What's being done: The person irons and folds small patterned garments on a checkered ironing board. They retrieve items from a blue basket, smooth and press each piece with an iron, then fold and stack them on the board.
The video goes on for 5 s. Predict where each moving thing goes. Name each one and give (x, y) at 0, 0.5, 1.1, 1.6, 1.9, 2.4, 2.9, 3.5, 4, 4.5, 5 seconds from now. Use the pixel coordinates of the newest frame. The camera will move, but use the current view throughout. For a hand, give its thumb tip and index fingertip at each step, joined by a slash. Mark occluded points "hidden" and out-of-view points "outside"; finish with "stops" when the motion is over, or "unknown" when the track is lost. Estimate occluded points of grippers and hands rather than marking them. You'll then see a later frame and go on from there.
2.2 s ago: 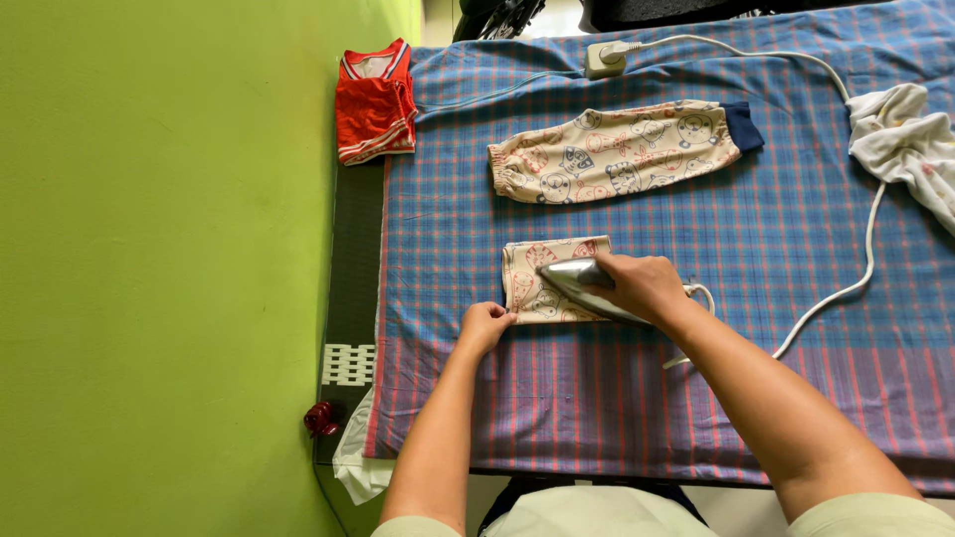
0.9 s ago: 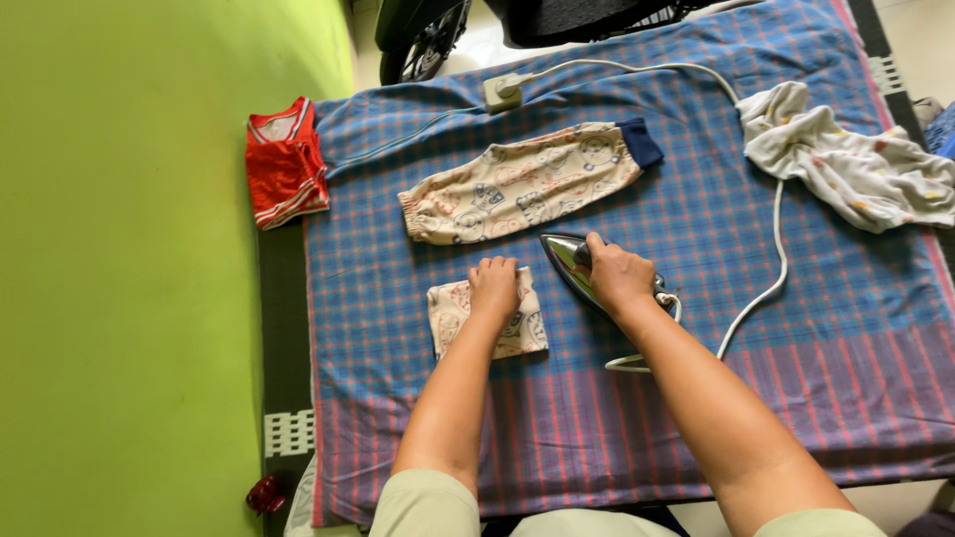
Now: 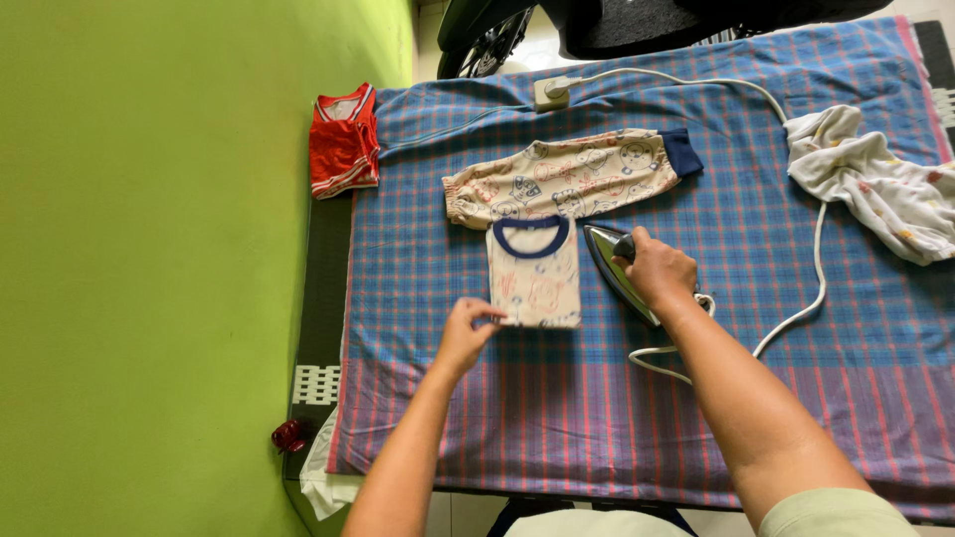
clothes iron: (633, 273) (591, 290) (502, 290) (506, 314) (530, 341) (566, 287) (619, 270) (660, 251) (662, 245) stops
cream shirt with navy collar: (534, 273) (521, 294) (515, 289) (515, 289) (515, 289) (515, 289) (533, 279) (572, 137) (528, 166) (516, 163) (519, 164)
left hand: (499, 327)/(501, 317) (499, 337)/(494, 337) (506, 347)/(500, 348) (476, 331)/(475, 336) (479, 301)/(478, 306) (495, 302)/(491, 306) (513, 245)/(504, 253) (540, 144)/(543, 146) (492, 208)/(493, 205) (476, 210)/(478, 212) (467, 209)/(475, 213)
right hand: (615, 259)/(636, 246) (577, 271)/(584, 251) (490, 271)/(492, 253) (496, 300)/(498, 269) (513, 332)/(519, 311) (561, 258)/(585, 244) (606, 244)/(617, 230) (651, 220)/(670, 206) (653, 216)/(675, 204) (661, 156)/(694, 128) (586, 136)/(602, 120)

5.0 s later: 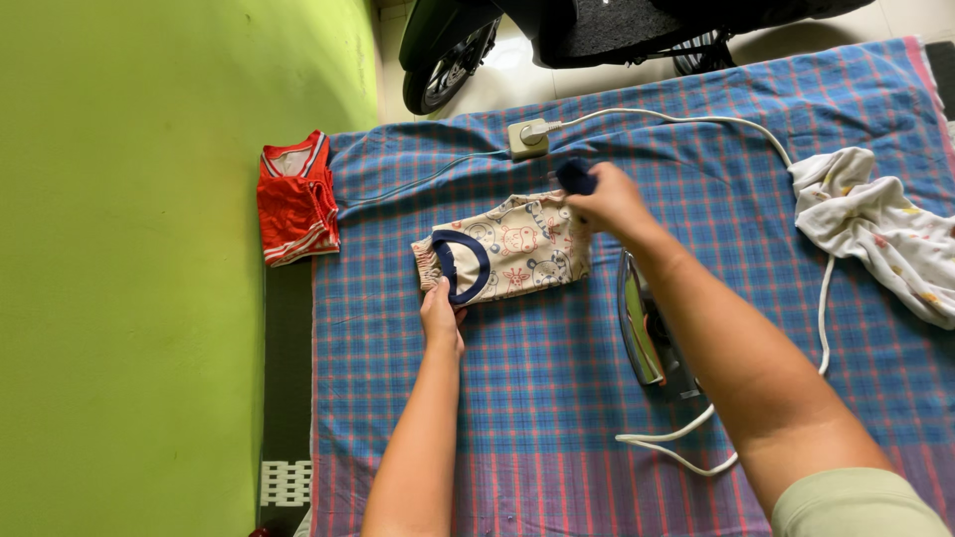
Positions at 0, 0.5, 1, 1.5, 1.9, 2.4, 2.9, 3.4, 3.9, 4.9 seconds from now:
clothes iron: (654, 328) (654, 328) (654, 328) (662, 337) (623, 333) (497, 336) (496, 317) (505, 358) (473, 305) (648, 293)
cream shirt with navy collar: (495, 258) (452, 298) hidden hidden hidden hidden hidden hidden hidden hidden
cream pants with navy cuffs: (549, 236) (490, 247) (503, 305) (489, 329) (489, 329) (489, 329) (489, 329) (489, 329) (489, 329) (493, 316)
left hand: (441, 279)/(451, 280) (441, 296)/(446, 296) (501, 349)/(491, 357) (504, 385)/(497, 387) (506, 386)/(500, 387) (498, 389)/(493, 390) (497, 398)/(492, 396) (495, 396)/(492, 397) (491, 396)/(492, 395) (501, 373)/(487, 383)
right hand: (570, 201)/(587, 180) (536, 248)/(562, 233) (530, 363)/(533, 365) (651, 329)/(667, 297) (615, 322)/(623, 287) (471, 319)/(467, 299) (471, 296)/(474, 281) (478, 371)/(468, 341) (453, 281)/(450, 261) (552, 332)/(569, 314)

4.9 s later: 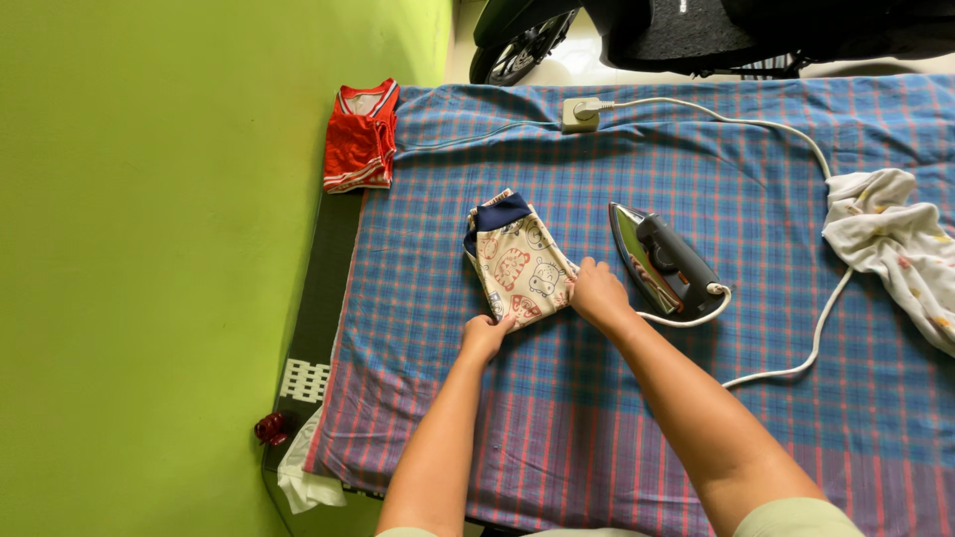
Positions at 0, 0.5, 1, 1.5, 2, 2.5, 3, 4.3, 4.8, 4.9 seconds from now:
cream pants with navy cuffs: (518, 261) (513, 258) (493, 246) (435, 65) (460, 105) stops
left hand: (513, 318)/(498, 327) (485, 304)/(489, 310) (430, 245)/(449, 244) (376, 101)/(370, 103) (420, 192)/(407, 178) (572, 173)/(566, 148) outside outside outside outside
right hand: (568, 284)/(587, 272) (568, 287)/(569, 290) (551, 243)/(560, 237) (488, 95)/(500, 89) (505, 179)/(523, 171) (643, 177)/(663, 162) outside outside outside outside

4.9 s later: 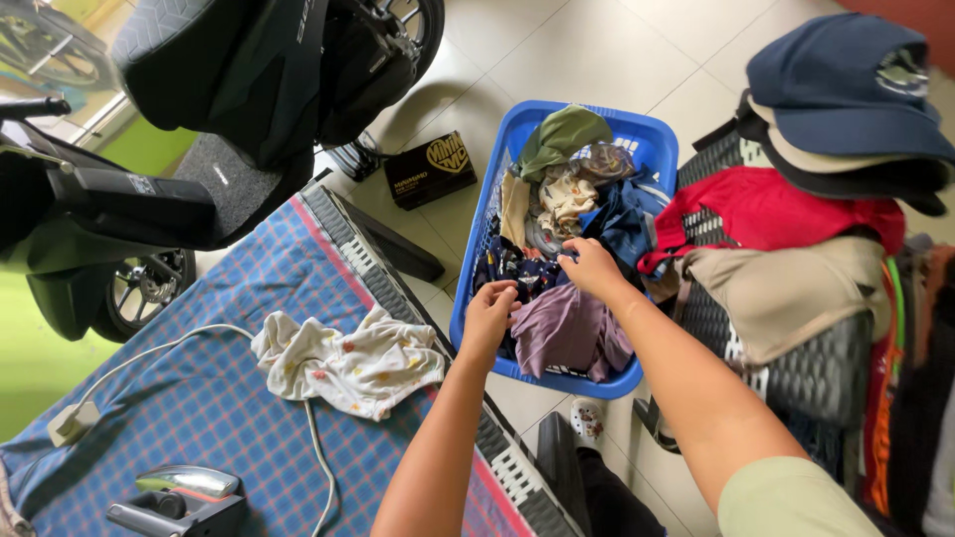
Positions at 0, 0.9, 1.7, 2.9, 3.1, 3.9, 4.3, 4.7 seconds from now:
animal-print shorts: (566, 197) (562, 213) (506, 263) (282, 443) (239, 512) outside outside outside
animal-print shirt: hidden hidden (585, 207) (375, 377) (353, 446) outside outside outside
left hand: (510, 291)/(514, 285) (512, 276)/(487, 252) (488, 279)/(473, 270) (244, 417)/(234, 392) (212, 466)/(199, 448) outside outside outside
right hand: (561, 259)/(567, 247) (506, 244)/(502, 246) (576, 243)/(593, 230) (314, 414)/(327, 387) (254, 478)/(239, 456) outside outside outside

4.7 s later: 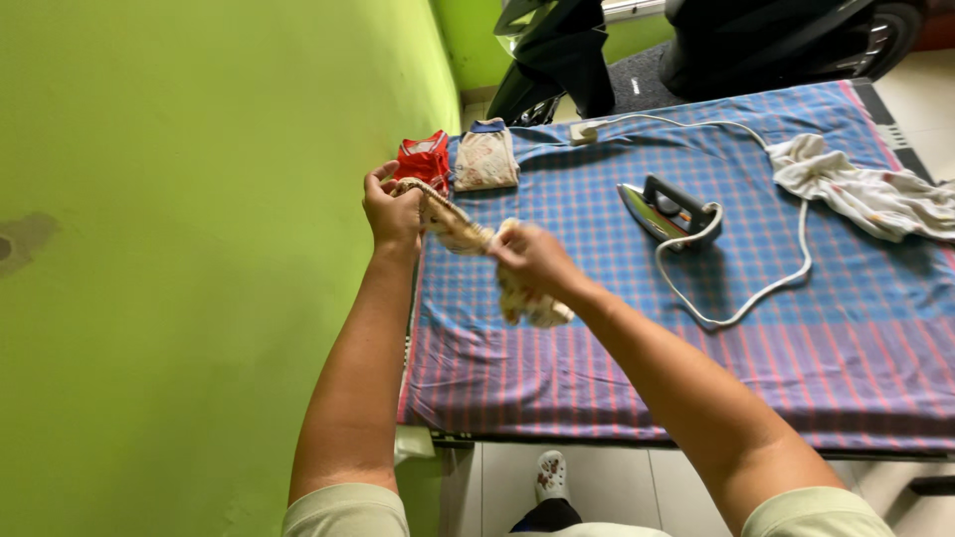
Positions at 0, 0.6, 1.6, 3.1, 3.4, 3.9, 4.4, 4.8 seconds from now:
clothes iron: (670, 212) (670, 212) (670, 212) (646, 202) (644, 189) (560, 240) (578, 218) (573, 239)
animal-print shorts: (451, 221) (468, 191) (572, 200) (540, 242) (539, 241) (534, 234) stops
animal-print shirt: (530, 291) (442, 289) stops
left hand: (421, 193)/(399, 166) (448, 145)/(446, 140) (528, 152)/(534, 152) (508, 283)/(509, 294) (507, 285)/(508, 297) (512, 284)/(508, 293) (515, 281)/(512, 288) (497, 266)/(492, 273)
right hand: (495, 249)/(501, 247) (455, 253)/(446, 214) (607, 180)/(617, 179) (637, 194)/(646, 164) (632, 179)/(632, 166) (535, 239)/(541, 231) (554, 216)/(564, 204) (551, 239)/(561, 232)

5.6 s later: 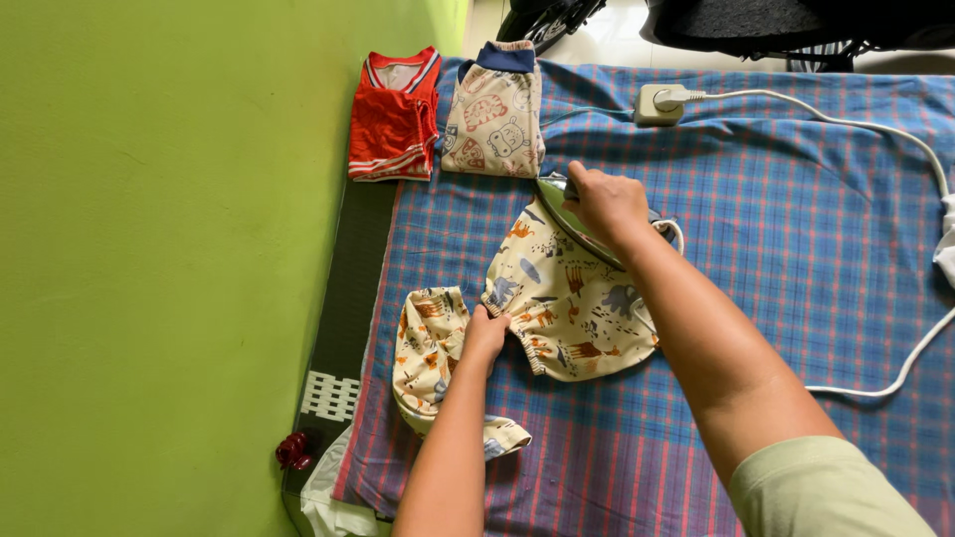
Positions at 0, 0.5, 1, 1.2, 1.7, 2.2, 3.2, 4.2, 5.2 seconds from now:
clothes iron: (594, 221) (521, 267) (619, 209) (688, 227) (892, 336) outside stops
animal-print shorts: (567, 291) (567, 291) (567, 291) (582, 287) (638, 302) (750, 347) (785, 318) (743, 250) (772, 265)
left hand: (509, 313)/(499, 310) (507, 314)/(500, 308) (510, 316)/(497, 312) (512, 314)/(502, 310) (616, 294)/(603, 256) (758, 289)/(779, 256) (836, 290)/(814, 212) (741, 218)/(727, 144) (790, 223)/(745, 167)
right hand: (562, 201)/(578, 180) (493, 272)/(492, 248) (588, 194)/(602, 168) (654, 205)/(675, 181) (849, 300)/(883, 271) (808, 287)/(823, 268) (860, 320)/(819, 299) (776, 323)/(775, 315) (769, 348)/(731, 318)

